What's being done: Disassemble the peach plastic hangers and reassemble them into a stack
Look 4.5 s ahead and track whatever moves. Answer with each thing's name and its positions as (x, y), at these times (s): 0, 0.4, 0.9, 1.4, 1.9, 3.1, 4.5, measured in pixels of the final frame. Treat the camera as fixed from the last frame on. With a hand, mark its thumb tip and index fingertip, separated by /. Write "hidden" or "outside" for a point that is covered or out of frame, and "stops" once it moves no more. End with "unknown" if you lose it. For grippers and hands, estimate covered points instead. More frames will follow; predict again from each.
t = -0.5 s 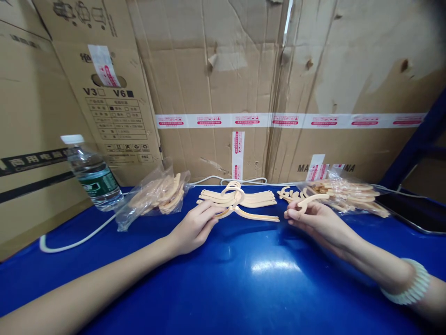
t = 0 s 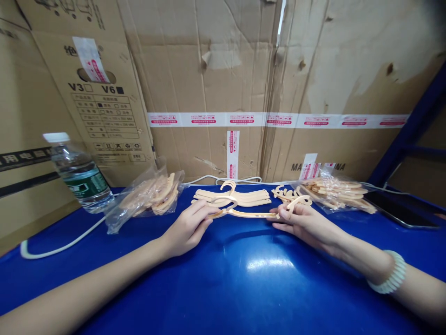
peach plastic hanger: (233, 211) (236, 217) (235, 216) (231, 197) (231, 228) (234, 219) (231, 217)
peach hanger arm piece with hooked end: (295, 201) (295, 200) (305, 195) (301, 187) (299, 220) (293, 227) (297, 221)
left hand: (210, 218)/(221, 214) (211, 220)/(223, 217) (211, 220)/(224, 216) (211, 216)/(223, 207) (204, 234)/(213, 232) (199, 233)/(213, 228) (198, 229)/(207, 223)
right hand: (279, 210)/(279, 213) (278, 213)/(283, 217) (282, 207)/(286, 211) (298, 189)/(290, 191) (302, 219)/(299, 219) (291, 228)/(297, 226) (292, 205)/(294, 212)

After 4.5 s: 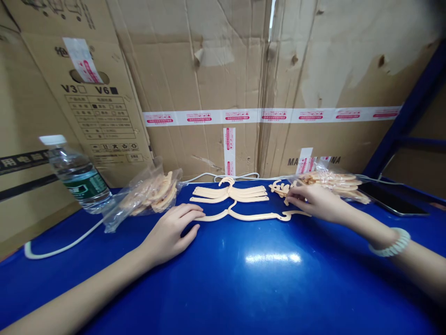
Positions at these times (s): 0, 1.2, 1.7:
right hand: (288, 198)/(290, 205) (290, 203)/(289, 206) (295, 219)/(299, 220)

